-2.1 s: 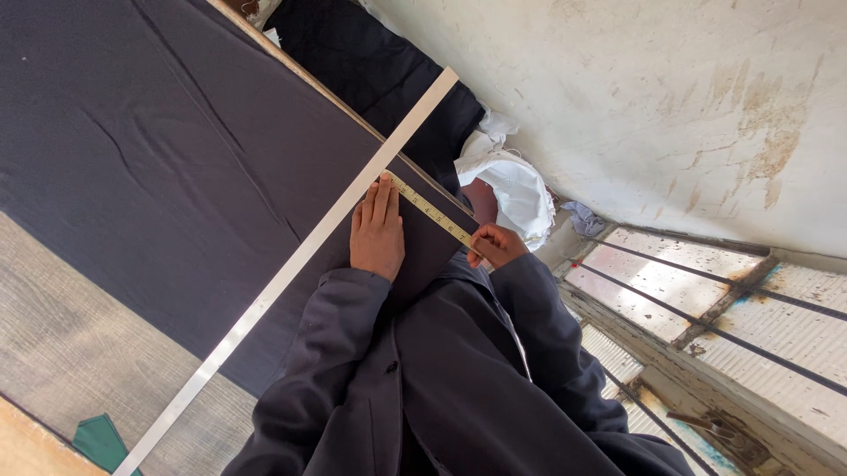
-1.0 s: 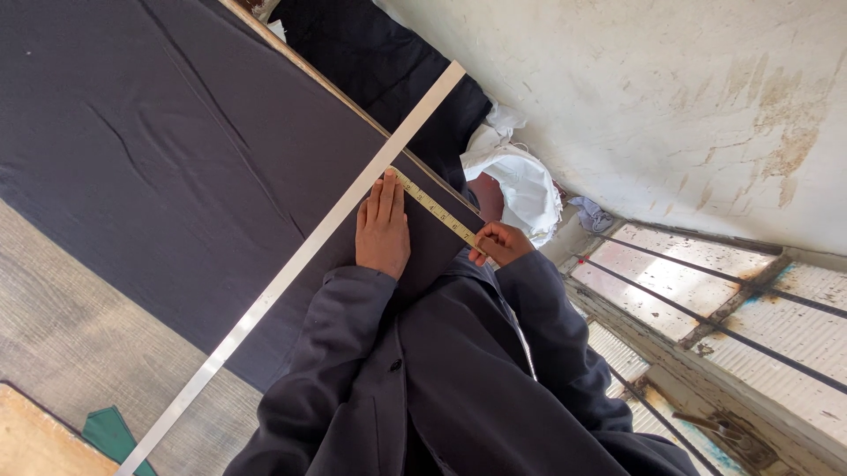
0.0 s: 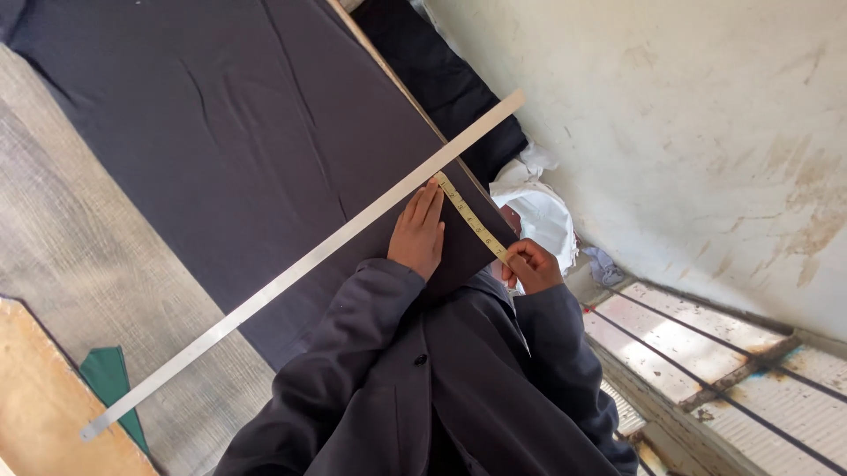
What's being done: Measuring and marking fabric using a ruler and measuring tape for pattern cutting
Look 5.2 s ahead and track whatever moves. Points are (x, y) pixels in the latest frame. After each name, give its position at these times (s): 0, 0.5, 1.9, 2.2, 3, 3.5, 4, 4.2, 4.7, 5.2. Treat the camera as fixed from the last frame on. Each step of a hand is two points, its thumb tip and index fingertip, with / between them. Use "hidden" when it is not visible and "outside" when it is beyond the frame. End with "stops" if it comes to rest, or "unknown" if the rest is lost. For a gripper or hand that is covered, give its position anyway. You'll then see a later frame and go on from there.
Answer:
yellow measuring tape: (474, 221) (463, 243) (270, 367) (267, 376) (274, 373) stops
left hand: (441, 221)/(440, 190) (403, 299)/(408, 283) (258, 360)/(254, 351) (259, 373)/(245, 351) (264, 363)/(256, 340) (264, 361)/(257, 338) (265, 360)/(257, 338) (266, 360)/(258, 339) stops
right hand: (508, 258)/(505, 256) (499, 276)/(494, 278) (306, 408)/(301, 407) (299, 411)/(295, 408) (296, 406)/(295, 403) (299, 403)/(297, 401) (292, 407)/(292, 406) stops

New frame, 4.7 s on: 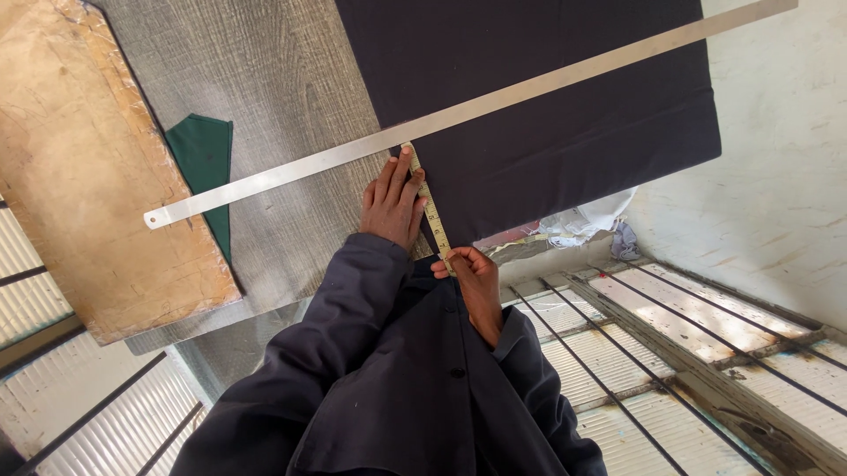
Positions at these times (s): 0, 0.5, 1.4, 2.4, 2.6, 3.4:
yellow measuring tape: (433, 214) (433, 216) (443, 236) (491, 349) (227, 323) (385, 235)
left hand: (426, 198)/(423, 169) (428, 199)/(422, 170) (428, 203)/(421, 171) (458, 400)/(492, 386) (248, 341)/(310, 376) (410, 338)/(389, 261)
right hand: (451, 254)/(441, 256) (448, 256)/(440, 256) (489, 294)/(492, 282) (564, 324)/(565, 242) (439, 322)/(441, 319) (552, 267)/(554, 243)

